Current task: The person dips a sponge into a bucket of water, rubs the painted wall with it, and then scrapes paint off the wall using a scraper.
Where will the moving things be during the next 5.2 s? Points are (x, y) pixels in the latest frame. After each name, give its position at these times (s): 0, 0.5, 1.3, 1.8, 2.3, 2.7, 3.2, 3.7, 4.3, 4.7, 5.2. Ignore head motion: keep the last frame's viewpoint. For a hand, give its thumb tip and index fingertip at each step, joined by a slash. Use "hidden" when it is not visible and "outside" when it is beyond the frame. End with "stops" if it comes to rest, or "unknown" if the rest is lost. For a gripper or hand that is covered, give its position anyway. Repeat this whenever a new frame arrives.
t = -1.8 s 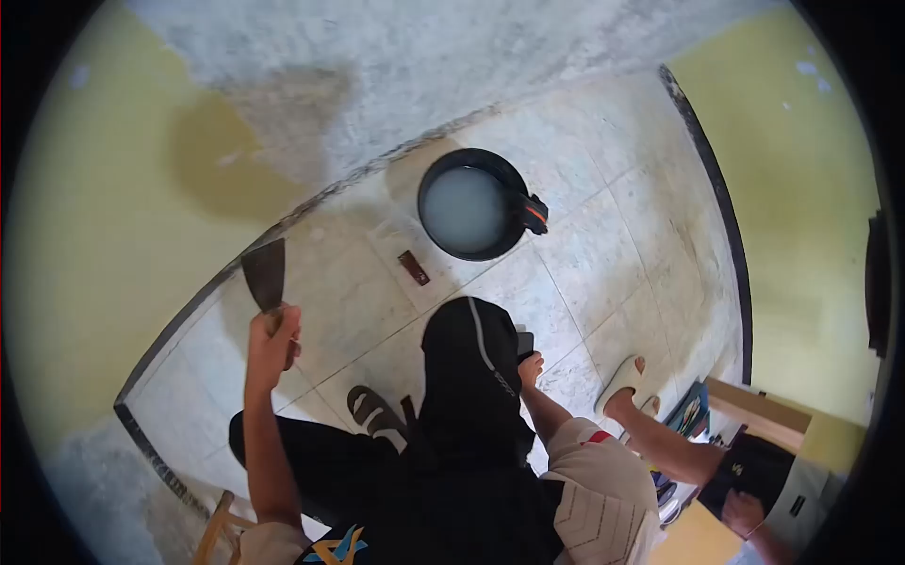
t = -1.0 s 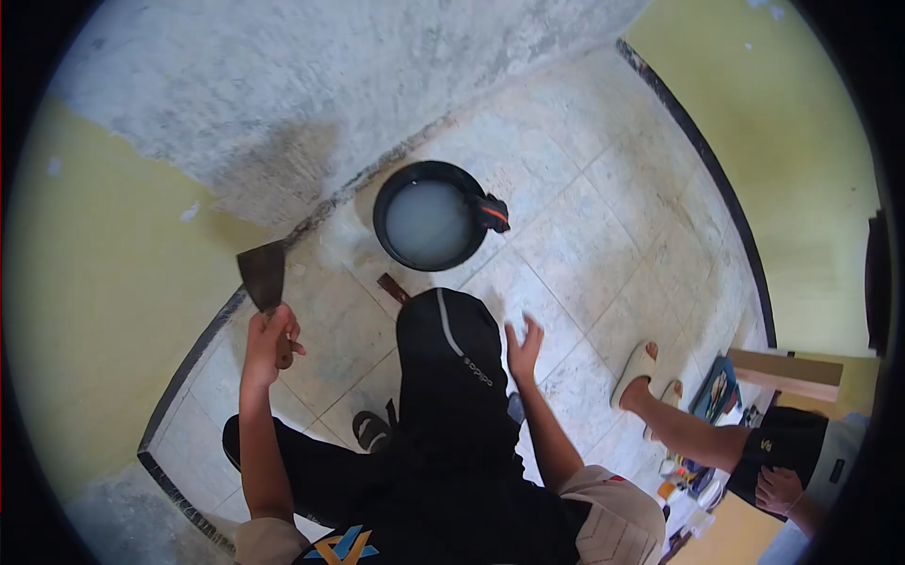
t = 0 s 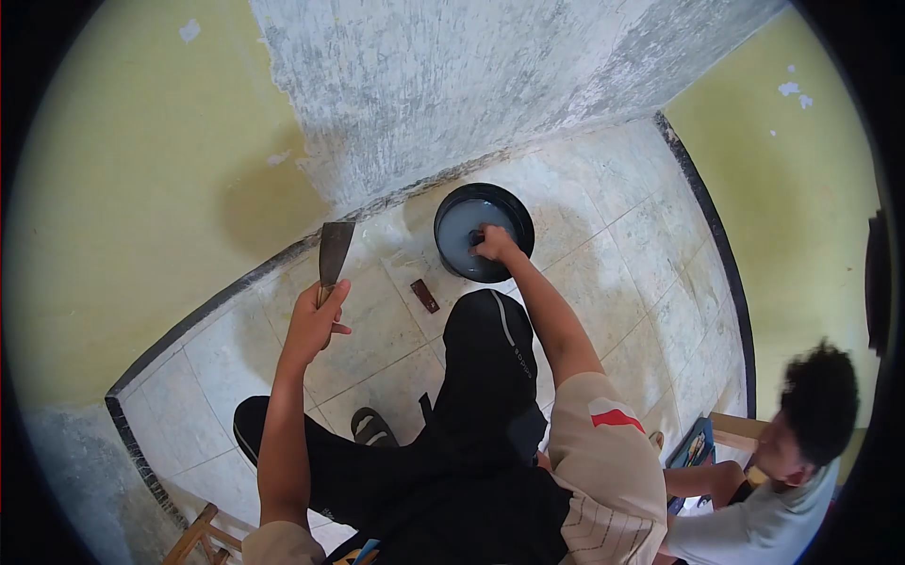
metal paint scraper with wooden handle: (332, 264) (333, 257) (315, 246) (314, 241) (256, 253) (268, 232) (265, 231) (247, 237) stops
black sponge with orange stripe: (478, 240) (494, 229) (490, 223) hidden hidden hidden hidden hidden hidden hidden hidden
left hand: (346, 281)/(341, 302) (344, 274)/(340, 296) (328, 266)/(328, 285) (324, 259)/(328, 275) (263, 277)/(272, 278) (274, 255)/(283, 256) (272, 251)/(280, 257) (256, 261)/(261, 269) (254, 265)/(260, 274) (255, 269)/(259, 278) (259, 263)/(263, 271)
right hand: (474, 251)/(478, 234) (484, 222)/(485, 221) (489, 209)/(487, 210) unknown

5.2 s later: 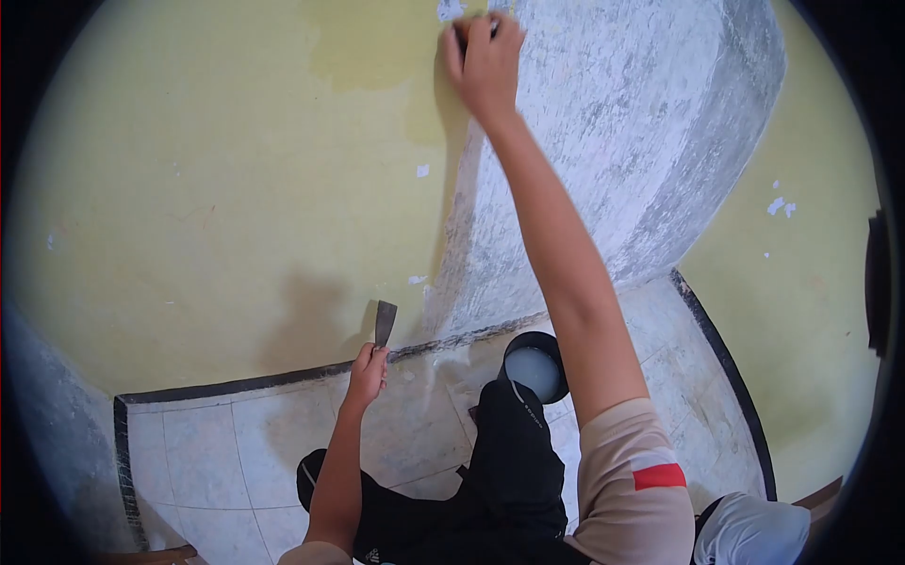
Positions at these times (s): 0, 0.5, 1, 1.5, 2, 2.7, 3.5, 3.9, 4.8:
black sponge with orange stripe: (471, 34) (455, 144) (416, 145) (374, 148) (379, 195) (290, 107) (334, 103) hidden hidden
right hand: (447, 38)/(459, 32) (437, 146)/(444, 142) (417, 73)/(427, 65) (378, 152)/(375, 145) (386, 197)/(385, 192) (292, 122)/(295, 115) (322, 117)/(324, 112) outside outside

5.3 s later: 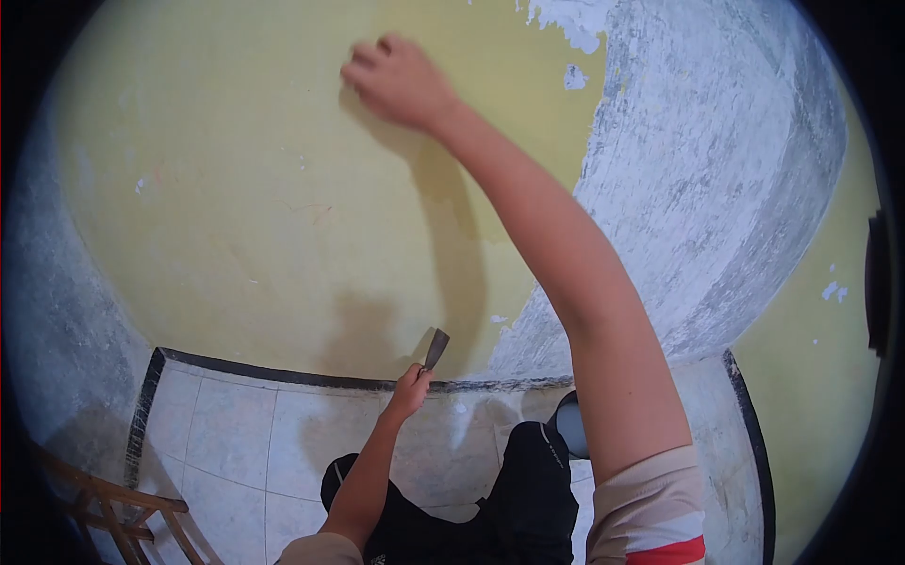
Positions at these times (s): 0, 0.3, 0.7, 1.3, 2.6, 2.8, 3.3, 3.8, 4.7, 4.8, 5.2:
metal paint scraper with wooden handle: (433, 355) (428, 356) (441, 360) (450, 366) (452, 384) (448, 392) (456, 393) (469, 392) (462, 395) (460, 400) (465, 413)
black sponge with orange stripe: (373, 54) (376, 91) (381, 140) hidden (501, 241) (553, 181) (530, 244) (519, 232) (485, 315) (488, 343) (495, 416)
left hand: (430, 372)/(427, 379) (426, 373)/(424, 381) (436, 377)/(432, 383) (445, 381)/(438, 383) (444, 398)/(436, 400) (441, 402)/(432, 407) (447, 405)/(435, 410) (462, 403)/(449, 408) (455, 406)/(441, 410) (451, 411)/(436, 417) (454, 423)/(443, 431)
right hand: (368, 74)/(360, 65) (375, 28)/(372, 22) (380, 163)/(375, 155) (409, 19)/(412, 8) (498, 253)/(497, 243) (533, 186)/(538, 178) (513, 244)/(515, 236) (504, 235)/(505, 231) (482, 327)/(483, 319) (483, 365)/(484, 358) (484, 423)/(478, 414)

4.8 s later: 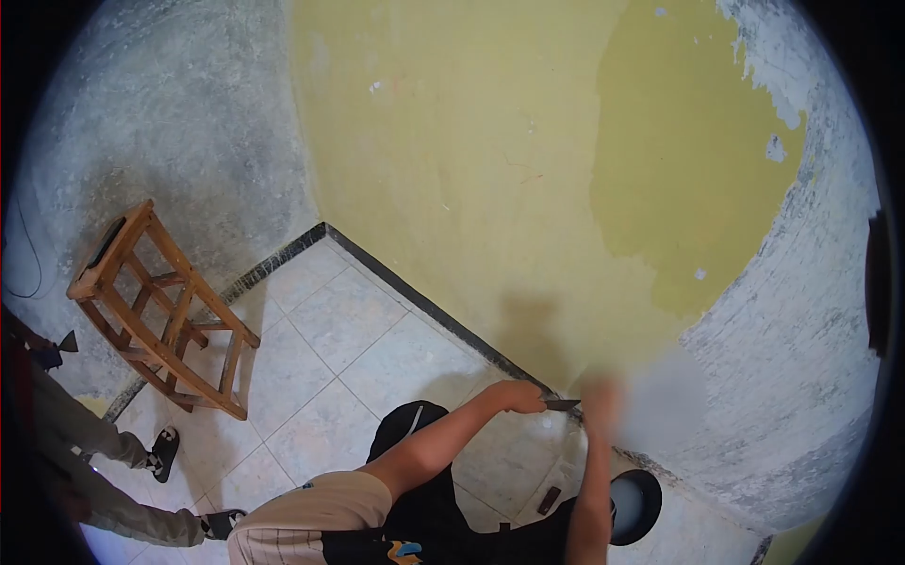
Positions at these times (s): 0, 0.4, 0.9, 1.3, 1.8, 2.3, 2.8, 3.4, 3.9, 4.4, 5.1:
metal paint scraper with wooden handle: (554, 405) (549, 420) (546, 424) (562, 397) (552, 402) (550, 410) (588, 391) (582, 380) (602, 388) (692, 389) (838, 164)
black sponge with orange stripe: (610, 369) (568, 445) (571, 449) (584, 439) (681, 285) (629, 376) (605, 470) (569, 481) (541, 484) stops
left hand: (541, 409)/(524, 407) (535, 422)/(520, 423) (534, 426)/(519, 425) (545, 402)/(533, 397) (542, 406)/(529, 404) (541, 413)/(528, 411) (572, 398)/(566, 409) (574, 389)/(570, 398) (597, 409)/(600, 412) (586, 429)/(593, 408) (574, 413)/(567, 408)
right hand: (592, 390)/(598, 383) (556, 444)/(557, 434) (558, 452)/(563, 445) (578, 427)/(579, 426) (672, 270)/(681, 279) (618, 378)/(631, 367) (607, 458)/(608, 456) (566, 471)/(572, 468) (588, 418)/(586, 410) (683, 411)/(675, 417) (851, 177)/(851, 187)

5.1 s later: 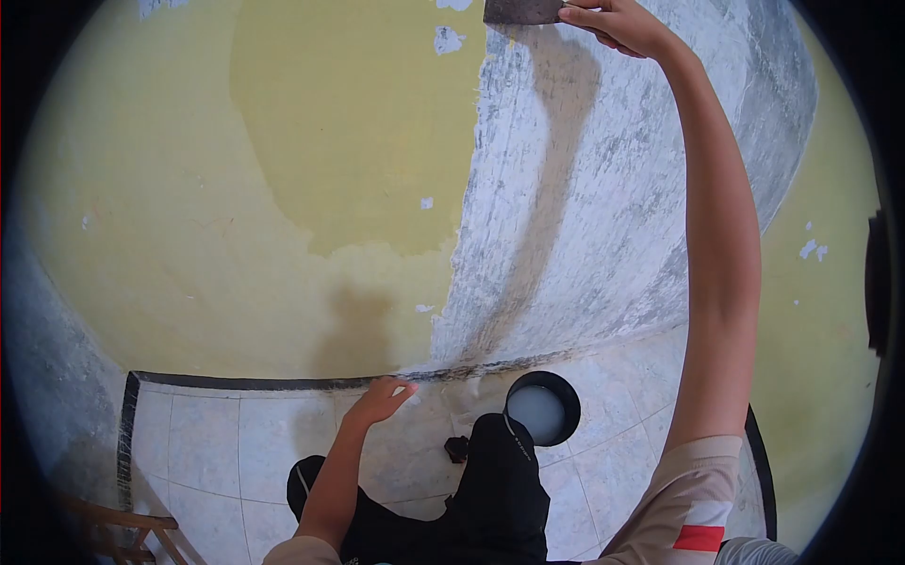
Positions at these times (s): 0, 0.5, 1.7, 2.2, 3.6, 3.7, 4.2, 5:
metal paint scraper with wooden handle: (540, 10) (533, 13) (532, 1) (539, 11) (569, 20) (569, 27) (602, 25) (515, 18)
left hand: (413, 389)/(408, 387) (409, 389)/(405, 387) (395, 387)/(389, 384) (397, 389)/(390, 383) (410, 440)/(406, 435) (397, 472)/(393, 467) (147, 439)/(153, 440) (486, 20)/(498, 51)
right hand: (563, 12)/(569, 22) (561, 4)/(567, 12) outside (563, 16)/(572, 23) (587, 50)/(585, 47) (600, 65)/(600, 54) (657, 21)/(643, 61) (554, 15)/(554, 32)

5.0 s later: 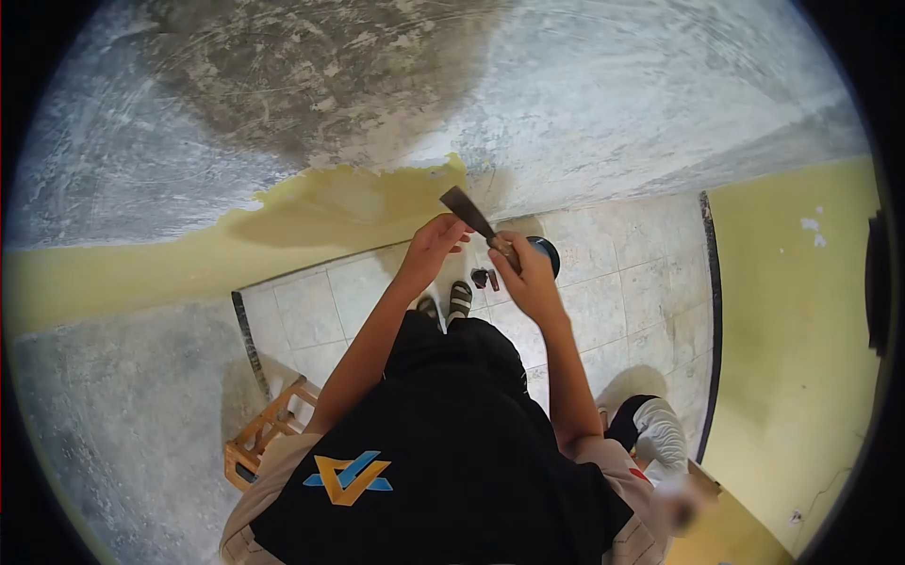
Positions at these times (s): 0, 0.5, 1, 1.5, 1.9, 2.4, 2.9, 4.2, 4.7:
metal paint scraper with wooden handle: (477, 222) (506, 173) (501, 168) (468, 172) (509, 164) (492, 164) (505, 167) (502, 172) (495, 171)
left hand: (458, 223)/(468, 224) (463, 163)/(502, 172) (459, 168)/(486, 166) (427, 175)/(458, 167) (475, 165)/(503, 160) (457, 167)/(483, 163) (468, 165)/(495, 165) (466, 165)/(492, 165) (462, 167)/(487, 177)
right hand: (494, 253)/(499, 239) (529, 189)/(533, 177) (533, 189)/(529, 172) (498, 189)/(493, 172) (538, 184)/(532, 170) (519, 184)/(507, 164) (533, 188)/(524, 171) (527, 191)/(520, 177) (532, 196)/(524, 179)

